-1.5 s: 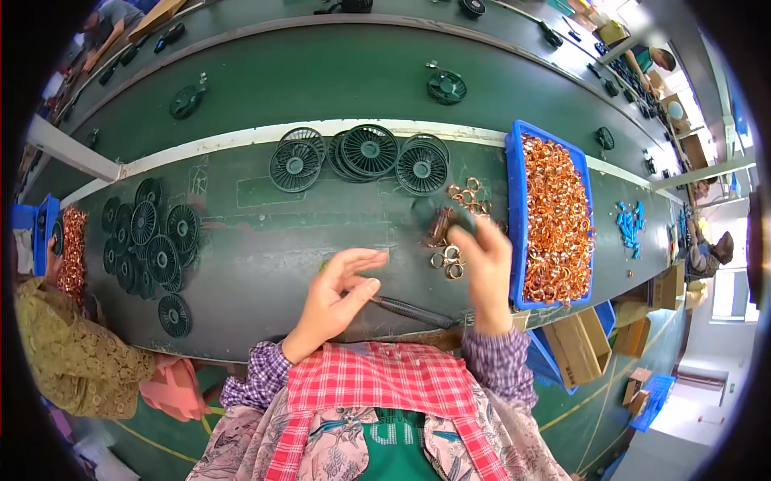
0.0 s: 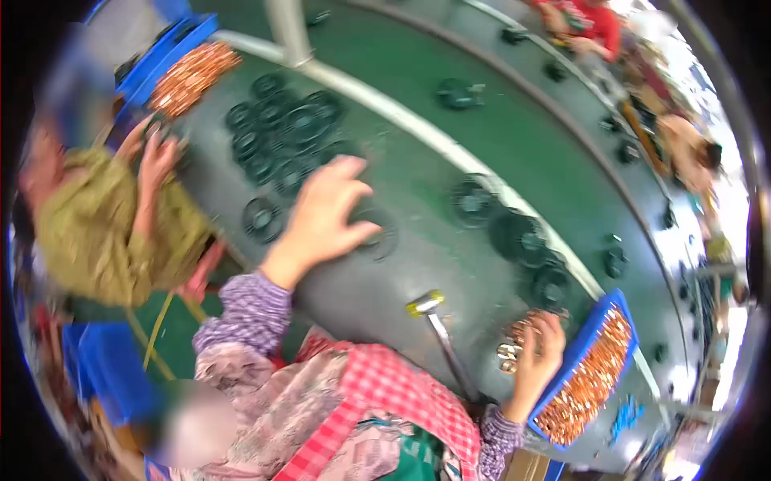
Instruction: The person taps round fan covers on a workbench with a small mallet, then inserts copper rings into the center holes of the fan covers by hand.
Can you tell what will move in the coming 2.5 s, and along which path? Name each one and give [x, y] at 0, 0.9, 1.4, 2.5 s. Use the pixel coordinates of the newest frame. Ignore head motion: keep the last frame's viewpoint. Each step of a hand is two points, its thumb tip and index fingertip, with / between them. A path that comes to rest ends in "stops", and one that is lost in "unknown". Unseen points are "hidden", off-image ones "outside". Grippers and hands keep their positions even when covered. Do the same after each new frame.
dark green round fan cover: [342, 160] [400, 203] [444, 367] [449, 356]
left hand: [369, 228]/[364, 192] [408, 217]/[411, 189] [447, 378]/[454, 359] [451, 360]/[458, 354]
right hand: [528, 330]/[535, 321] [529, 352]/[537, 344] [521, 348]/[527, 342] [490, 322]/[497, 315]

